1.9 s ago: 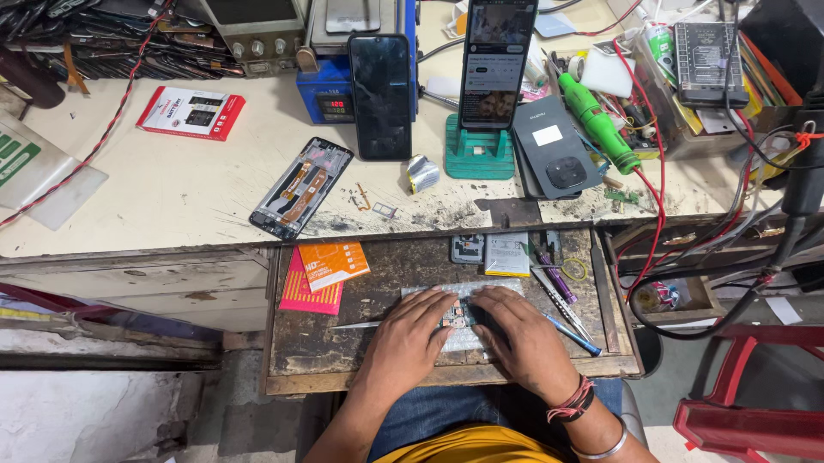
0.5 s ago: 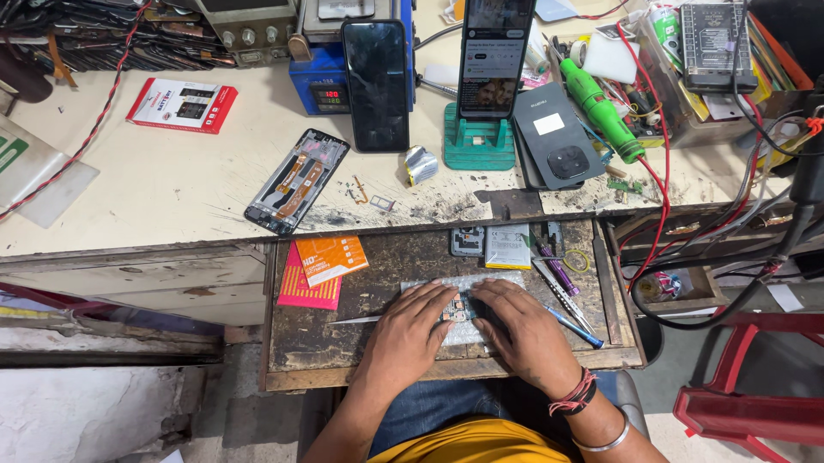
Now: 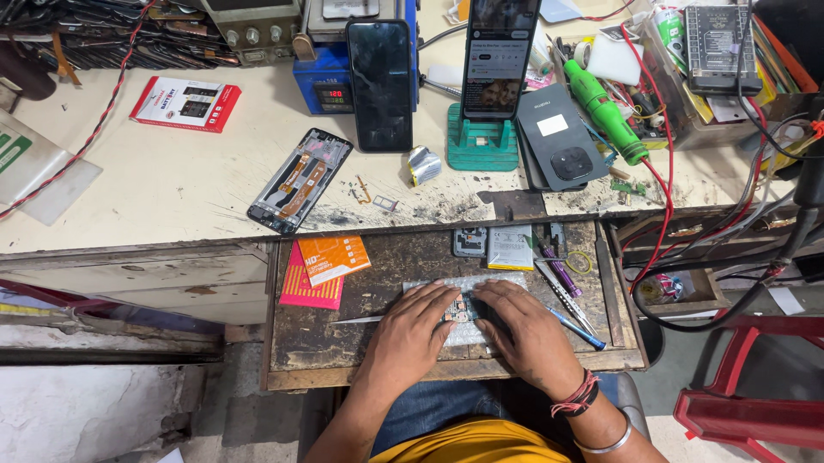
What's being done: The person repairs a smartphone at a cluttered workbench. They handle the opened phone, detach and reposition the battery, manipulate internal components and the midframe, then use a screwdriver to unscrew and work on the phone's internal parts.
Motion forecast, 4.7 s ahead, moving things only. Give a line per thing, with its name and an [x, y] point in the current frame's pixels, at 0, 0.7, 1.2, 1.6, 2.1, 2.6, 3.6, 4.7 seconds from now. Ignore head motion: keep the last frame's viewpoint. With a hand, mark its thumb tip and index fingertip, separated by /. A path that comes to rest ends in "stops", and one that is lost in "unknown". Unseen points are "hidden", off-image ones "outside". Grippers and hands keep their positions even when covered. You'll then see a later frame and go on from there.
opened phone frame with orange flex cables: [300, 181] [300, 181] [300, 181] [300, 181] [300, 181] [300, 181] [300, 181] [299, 207]
small green phone motherboard: [465, 309] [465, 309] [465, 309] [465, 309] [465, 309] [465, 309] [463, 304] [501, 321]
left hand: [454, 325]/[453, 291] [455, 323]/[454, 290] [454, 323]/[455, 290] [454, 323]/[455, 290] [453, 324]/[455, 291] [452, 324]/[454, 291] [319, 227]/[292, 197] [325, 237]/[294, 207]
right hand: [478, 325]/[478, 292] [477, 324]/[476, 293] [476, 326]/[475, 292] [480, 324]/[475, 288] [554, 20]/[549, 23] [536, 18]/[538, 19] [476, 327]/[473, 290] [513, 340]/[510, 317]

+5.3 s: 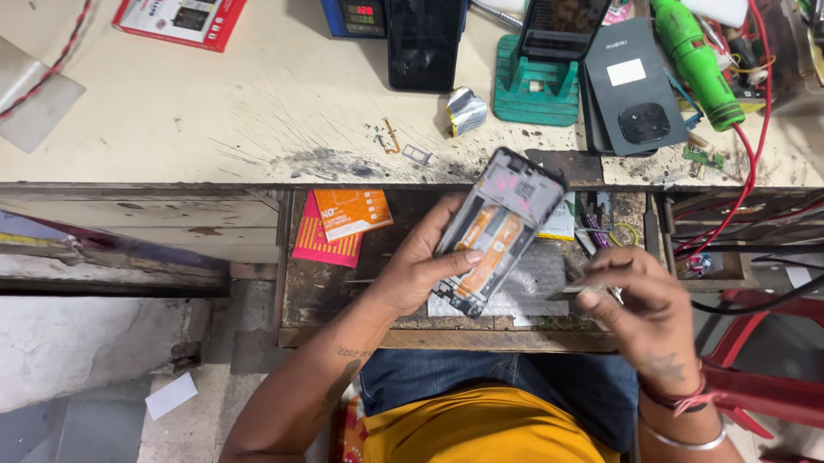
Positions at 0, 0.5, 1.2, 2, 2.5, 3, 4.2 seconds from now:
opened phone frame with orange flex cables: [500, 231] [505, 246] [510, 254] [509, 251] [505, 255] [502, 257] [498, 267]
small green phone motherboard: [575, 291] [602, 204] [563, 195] [541, 206] [526, 211] [519, 213] [508, 224]
left hand: [481, 255]/[486, 206] [485, 269]/[499, 207] [487, 273]/[501, 218] [489, 272]/[504, 215] [489, 271]/[503, 214] [489, 263]/[502, 214] [489, 251]/[501, 213]
right hand: [587, 297]/[586, 287] [603, 218]/[603, 193] [576, 208]/[593, 190] [561, 216]/[574, 196] [552, 221]/[558, 198] [543, 224]/[548, 199] [531, 232]/[532, 206]

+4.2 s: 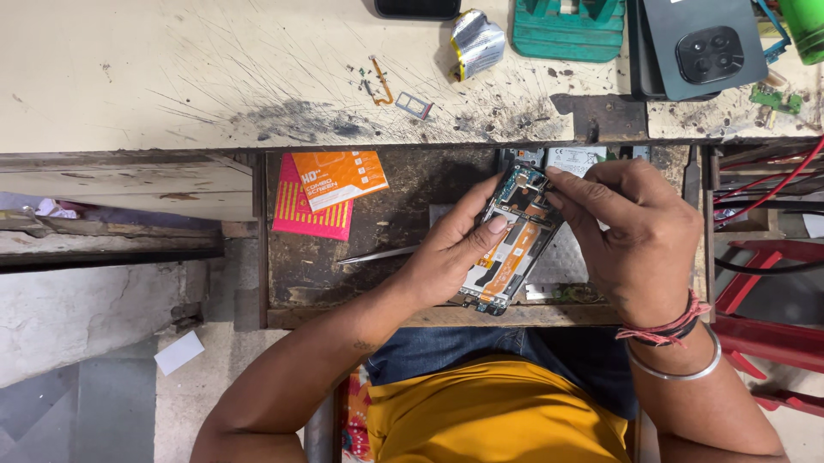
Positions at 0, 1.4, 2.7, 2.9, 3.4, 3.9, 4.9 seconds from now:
opened phone frame with orange flex cables: [512, 239] [503, 261] [507, 266] stops
small green phone motherboard: [528, 193] [522, 220] [521, 216] [527, 220] [526, 219] [522, 220] [515, 215]
left hand: [503, 221]/[516, 174] [501, 218]/[514, 208] [511, 221]/[508, 211] [513, 227]/[517, 207] [513, 226]/[513, 215] [514, 224]/[514, 215] [513, 221]/[508, 207]
right hand: [554, 200]/[558, 169] [551, 220]/[549, 206] [529, 230]/[538, 195] [537, 233]/[541, 197] [535, 234]/[542, 194] [548, 227]/[548, 190] [539, 265]/[539, 243]

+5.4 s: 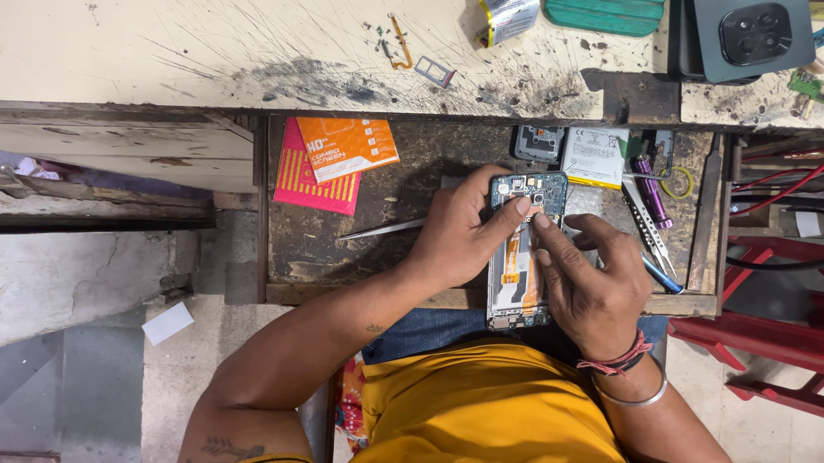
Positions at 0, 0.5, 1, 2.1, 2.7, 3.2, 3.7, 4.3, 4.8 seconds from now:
opened phone frame with orange flex cables: [524, 251] [521, 253] [524, 248] [527, 250] [527, 250] [532, 247] [535, 252] [534, 255] [528, 272]
small green phone motherboard: [529, 197] [526, 196] [529, 192] [532, 193] [531, 194] [535, 191] [539, 202] [538, 206] [518, 224]
left hand: [527, 204]/[520, 190] [525, 203]/[519, 192] [526, 199]/[524, 184] [519, 192]/[537, 173] [517, 194]/[529, 174] [525, 201]/[537, 175] [532, 214]/[543, 183] [535, 220]/[547, 188] [544, 232]/[542, 210]
right hand: [542, 249]/[540, 220] [539, 252]/[533, 217] [545, 254]/[548, 223] [526, 261]/[523, 221] [528, 259]/[517, 220] [575, 237]/[592, 212] [575, 227]/[579, 209] [570, 230]/[576, 213] [552, 246]/[558, 227]

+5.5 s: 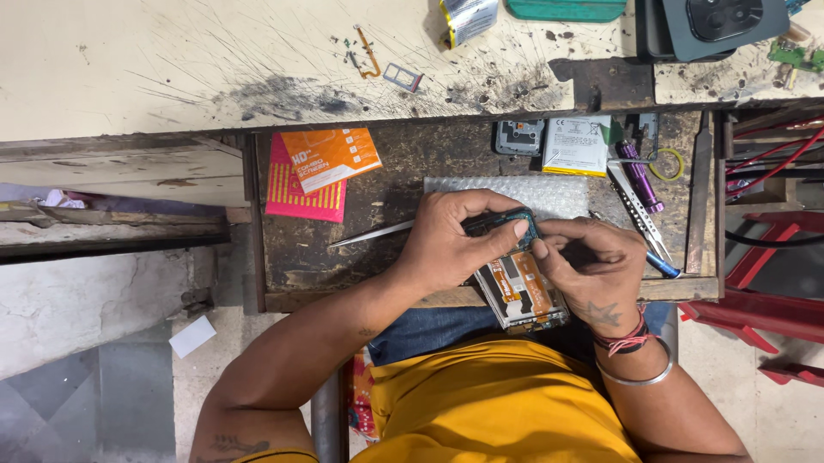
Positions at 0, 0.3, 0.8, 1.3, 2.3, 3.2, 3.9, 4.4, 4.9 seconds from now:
left hand: [522, 229]/[521, 218] [521, 229]/[522, 218] [521, 228]/[521, 219] [520, 226]/[521, 217] [517, 224]/[518, 214] [515, 215]/[516, 207] [527, 227]/[528, 209] [530, 236]/[535, 193] [532, 237]/[538, 194]
right hand: [533, 245]/[540, 227] [533, 244]/[539, 228] [533, 244]/[540, 226] [534, 244]/[541, 227] [532, 245]/[538, 227] [531, 233]/[529, 214] [546, 232]/[547, 213] [546, 214]/[546, 205] [547, 215]/[547, 207]

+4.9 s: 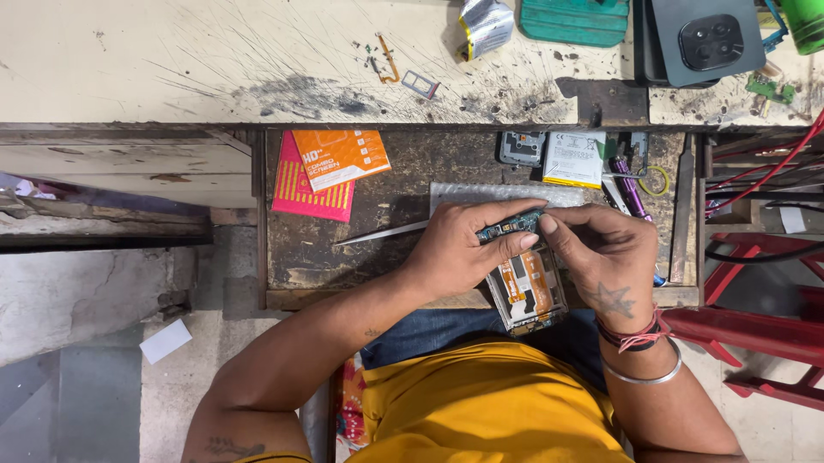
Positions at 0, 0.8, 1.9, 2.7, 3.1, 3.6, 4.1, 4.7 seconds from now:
opened phone frame with orange flex cables: [521, 274] [519, 255] [521, 250] [532, 259] [532, 253] [527, 245] stops
small green phone motherboard: [510, 228] [501, 211] [511, 199] [523, 211] [517, 203] [513, 193] stops
white phone battery with yellow edges: [574, 159] [574, 159] [580, 152] [589, 199] [637, 224] [572, 260] [541, 253] [537, 257]
left hand: [534, 242]/[539, 202] [521, 219]/[521, 171] [512, 212]/[520, 212] [519, 223]/[531, 204] [512, 208]/[525, 198] [506, 201]/[518, 183] stops
right hand: [547, 222]/[546, 215] [552, 249]/[544, 237] [590, 177]/[585, 156] [612, 221]/[607, 216] [652, 246]/[672, 243] [583, 283]/[589, 291] [549, 298]/[541, 279] [536, 303]/[523, 272]

